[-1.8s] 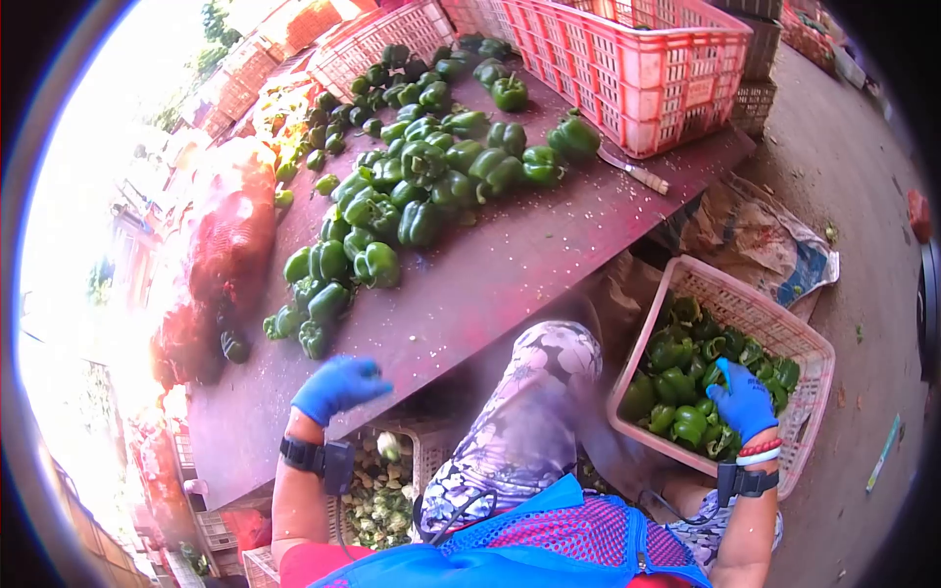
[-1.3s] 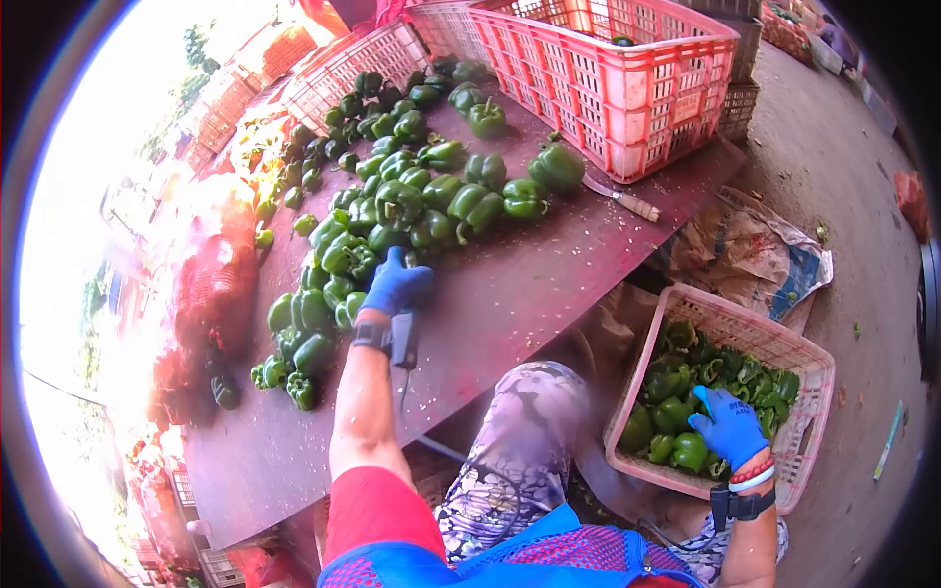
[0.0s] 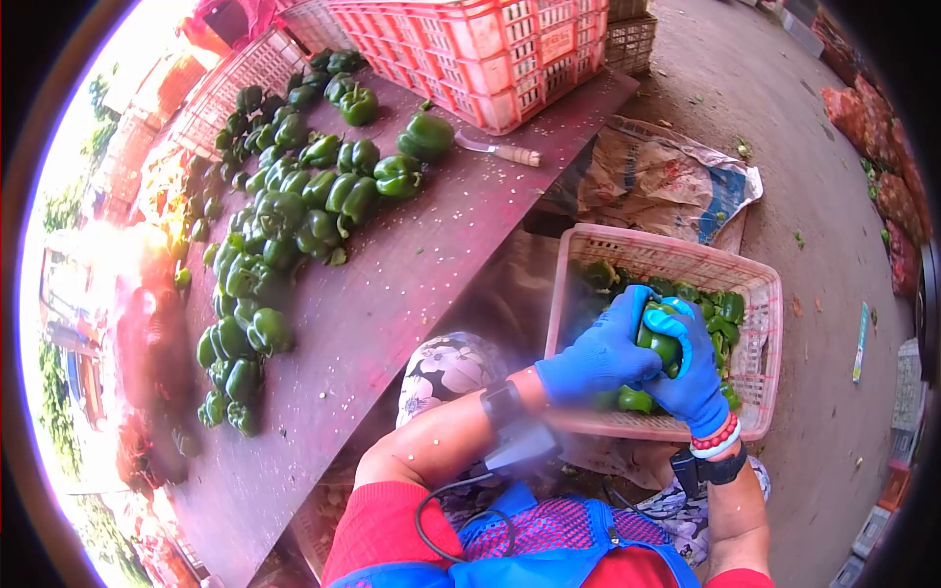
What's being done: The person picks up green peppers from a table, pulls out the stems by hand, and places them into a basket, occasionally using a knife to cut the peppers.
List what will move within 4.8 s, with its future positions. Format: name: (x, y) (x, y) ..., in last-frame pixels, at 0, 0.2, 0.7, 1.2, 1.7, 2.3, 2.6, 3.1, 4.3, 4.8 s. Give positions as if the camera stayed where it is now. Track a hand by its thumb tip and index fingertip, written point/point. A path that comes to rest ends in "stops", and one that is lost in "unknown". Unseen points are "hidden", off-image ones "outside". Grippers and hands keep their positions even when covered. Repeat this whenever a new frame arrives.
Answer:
smooth green bell pepper: (660, 341) (658, 333) (347, 263) (315, 299) stops
large long-stemmed green pepper: hidden hidden hidden hidden hidden (602, 206) (602, 206) (602, 206) (602, 206) (682, 232)
wrinkled green bell pepper: (319, 232) (319, 232) (319, 232) (319, 232) (317, 247) (341, 249) stops
broken light green pepper: hidden hidden hidden hidden (199, 265) (219, 253) (214, 270) (652, 313) hidden hidden
left hand: (652, 362)/(657, 302) (649, 356)/(653, 302) (361, 284)/(325, 236) (286, 193)/(262, 190) (360, 254)/(326, 211) (220, 267)/(218, 265) (208, 292)/(220, 272) (599, 306)/(615, 316) (629, 311)/(622, 274) (631, 284)/(624, 246)
right hand: (629, 372)/(657, 322) (633, 366)/(652, 313) (626, 358)/(639, 304) (603, 358)/(607, 316) (594, 362)/(592, 329) (586, 360)/(585, 325) (575, 345)/(584, 288) (663, 306)/(647, 277) (705, 214)/(706, 185) (687, 230)/(674, 196)

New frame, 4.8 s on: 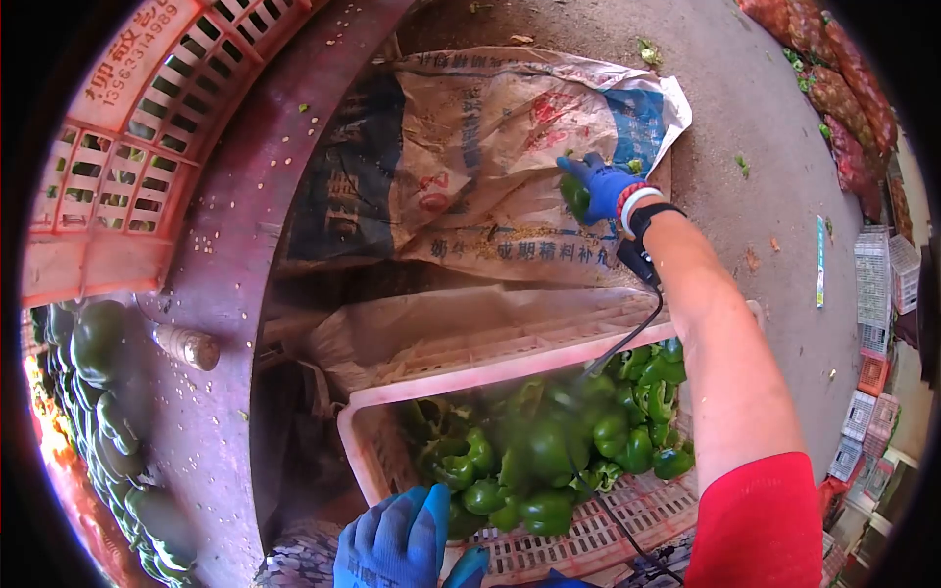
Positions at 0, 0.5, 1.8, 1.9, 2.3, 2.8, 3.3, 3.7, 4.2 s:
large long-stemmed green pepper: (576, 193) (561, 203) (569, 457) (564, 441) (587, 427) (554, 433) (510, 418) (602, 413) (438, 402)
left hand: (472, 557)/(441, 490) (464, 560)/(431, 496) outside outside outside outside outside outside (515, 542)/(530, 504)
right hand: (588, 218)/(556, 163) (545, 202)/(553, 177) outside outside (758, 500)/(706, 497) outside outside outside/(667, 586) outside

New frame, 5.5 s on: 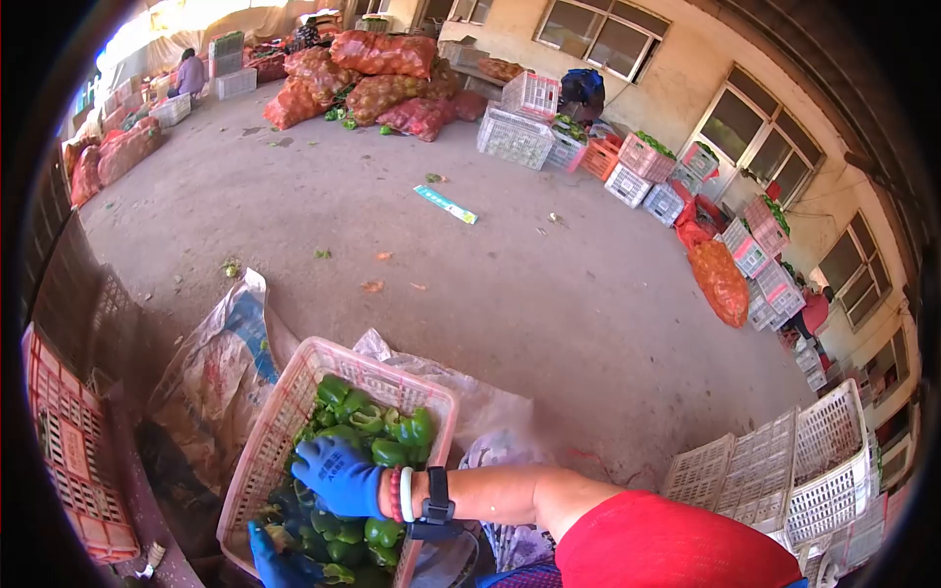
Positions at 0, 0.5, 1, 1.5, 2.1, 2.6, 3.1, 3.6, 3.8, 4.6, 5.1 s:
large long-stemmed green pepper: (279, 535) (281, 543) (283, 551) (304, 561) hidden hidden hidden hidden hidden hidden hidden
lobed green bell pepper: hidden hidden hidden hidden hidden hidden (289, 582) (328, 582) (319, 574) (295, 556) (288, 514)
left hand: (260, 524)/(285, 514) (279, 520)/(293, 511) (248, 540)/(291, 550) (310, 550)/(297, 541) unknown
right hand: (318, 493)/(298, 463) (301, 540)/(285, 525) (298, 545)/(285, 536) (301, 565)/(302, 562) (342, 541)/(311, 524) outside outside/(266, 565) (344, 582)/(297, 564) (337, 545)/(287, 535) (302, 569)/(288, 539) (274, 489)/(292, 528)

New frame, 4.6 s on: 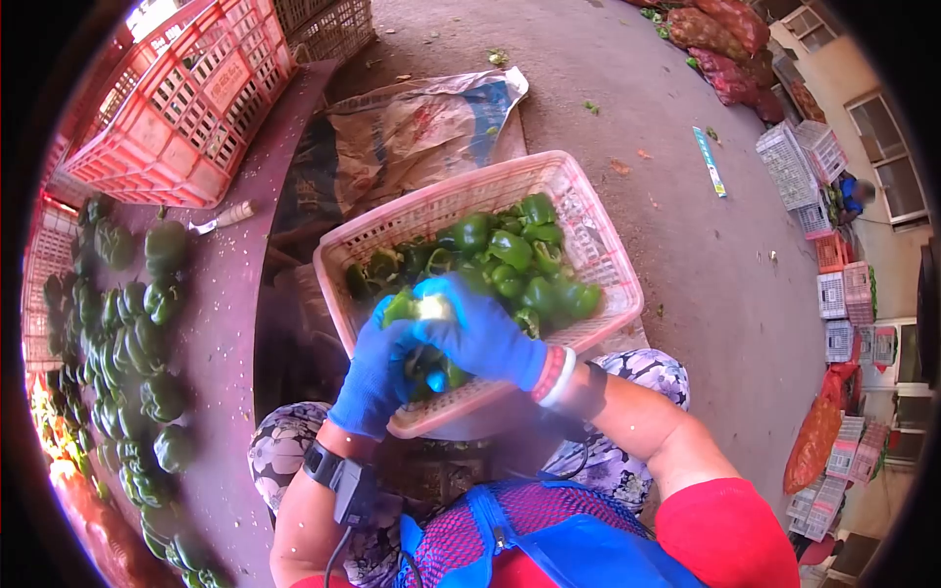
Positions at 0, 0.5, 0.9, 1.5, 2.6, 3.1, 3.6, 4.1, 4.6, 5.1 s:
lobed green bell pepper: (416, 309) (454, 266) (420, 287) (391, 282) hidden hidden hidden hidden hidden hidden
small green bell pepper: (216, 578) (216, 578) (216, 578) (216, 578) (206, 587) (372, 324) (405, 313) (456, 253) (427, 341) hidden
left hand: (431, 334)/(429, 312) (443, 298)/(427, 236) (434, 306)/(435, 282) (387, 295)/(403, 274) outside/(190, 578) (383, 339)/(387, 327) (376, 334)/(386, 315) (406, 330)/(403, 311) (421, 343)/(413, 332) (237, 303)/(252, 283)
right hand: (417, 327)/(427, 288) (470, 232)/(446, 281) (436, 278)/(447, 277) (458, 257)/(449, 246) (370, 385)/(351, 352) (384, 323)/(362, 304) (407, 308)/(393, 294) (462, 230)/(457, 227) (412, 328)/(397, 318) (436, 304)/(424, 279)

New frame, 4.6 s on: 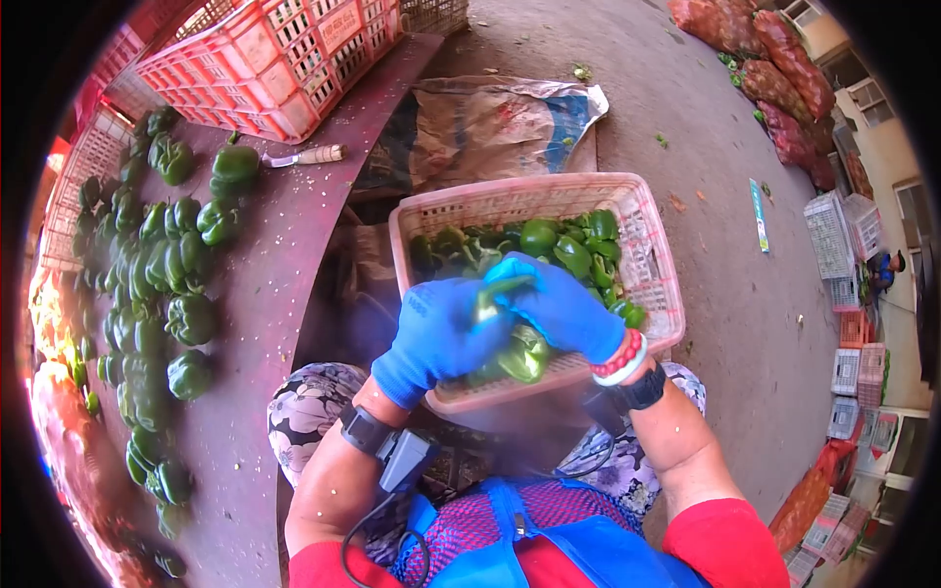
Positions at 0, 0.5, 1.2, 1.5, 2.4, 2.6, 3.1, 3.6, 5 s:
curved knife with wooden handle: (306, 156) (306, 156) (306, 156) (306, 156) (306, 156) (299, 157) (435, 263) (495, 282) (586, 249)
dark green bell pepper: (174, 481) (174, 481) (170, 473) (171, 479) (325, 278) (287, 272) (355, 260) (444, 248) (533, 290)
left hand: (509, 315)/(499, 304) (336, 230)/(351, 217) (169, 463)/(159, 483) (165, 480)/(160, 467) (318, 291)/(318, 262) (280, 286)/(277, 257) (366, 289)/(338, 247) (469, 279)/(422, 228) (497, 304)/(515, 240)
right hand: (501, 300)/(487, 287) (513, 286)/(506, 260) (497, 345)/(484, 312) (470, 347)/(450, 313) (312, 203)/(310, 182) (302, 172)/(300, 151) (425, 305)/(447, 281) (482, 290)/(498, 277) (602, 298)/(554, 259)

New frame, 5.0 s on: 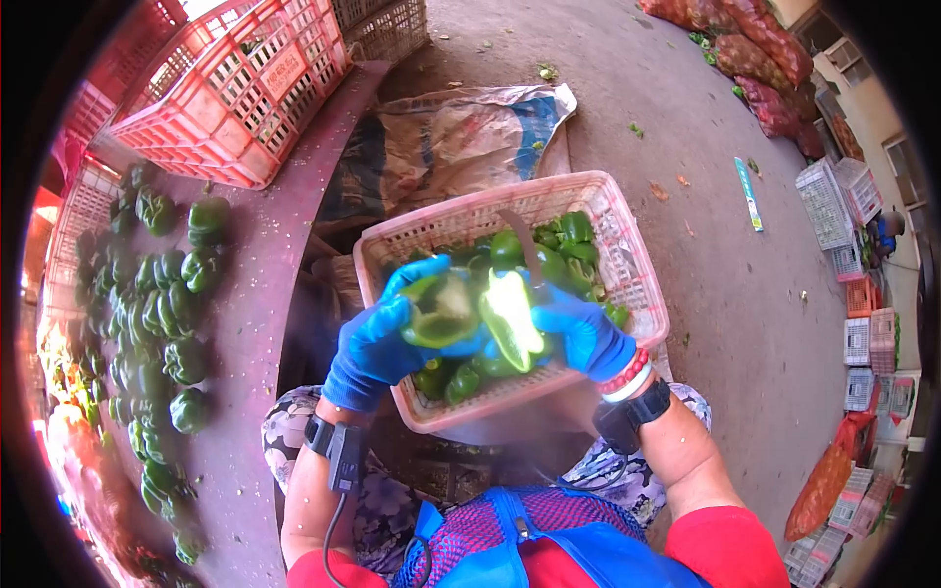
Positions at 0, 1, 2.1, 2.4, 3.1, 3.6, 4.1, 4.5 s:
curved knife with wooden handle: (529, 262) (512, 240) (417, 250) (379, 287) (449, 255) (429, 270) (448, 275) (426, 300)
dark green bell pepper: (473, 312) (483, 284) (417, 310) (382, 325) (374, 326) (377, 319) (429, 317) (417, 326)
left hand: (424, 334)/(447, 265) (406, 289)/(406, 291) (407, 313)/(397, 281) (395, 331)/(370, 312) (299, 283)/(306, 268) (323, 285)/(316, 252) (412, 324)/(408, 318) (418, 332)/(405, 330)
right hand: (537, 315)/(494, 277) (502, 258)/(470, 265) (395, 301)/(395, 286) (366, 353)/(367, 313) (428, 294)/(404, 277) (404, 316)/(404, 308) (447, 315)/(455, 305) (435, 330)/(441, 315)

